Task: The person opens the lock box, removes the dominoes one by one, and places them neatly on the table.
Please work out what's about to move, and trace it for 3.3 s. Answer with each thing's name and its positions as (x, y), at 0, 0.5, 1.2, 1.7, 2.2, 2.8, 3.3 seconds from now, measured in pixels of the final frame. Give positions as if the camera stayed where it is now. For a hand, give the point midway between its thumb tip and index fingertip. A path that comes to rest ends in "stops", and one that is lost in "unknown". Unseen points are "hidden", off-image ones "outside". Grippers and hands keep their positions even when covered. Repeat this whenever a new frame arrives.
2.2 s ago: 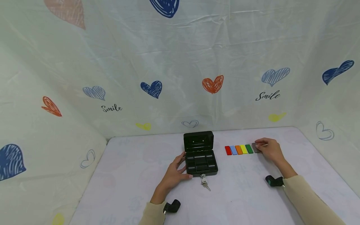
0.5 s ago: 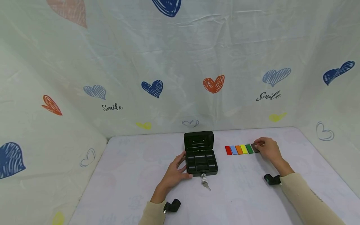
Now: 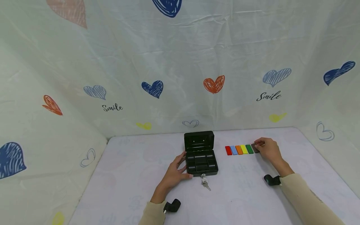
right hand: (257, 147) (257, 147) (258, 148) (260, 151) (261, 154) (264, 159) (271, 161)

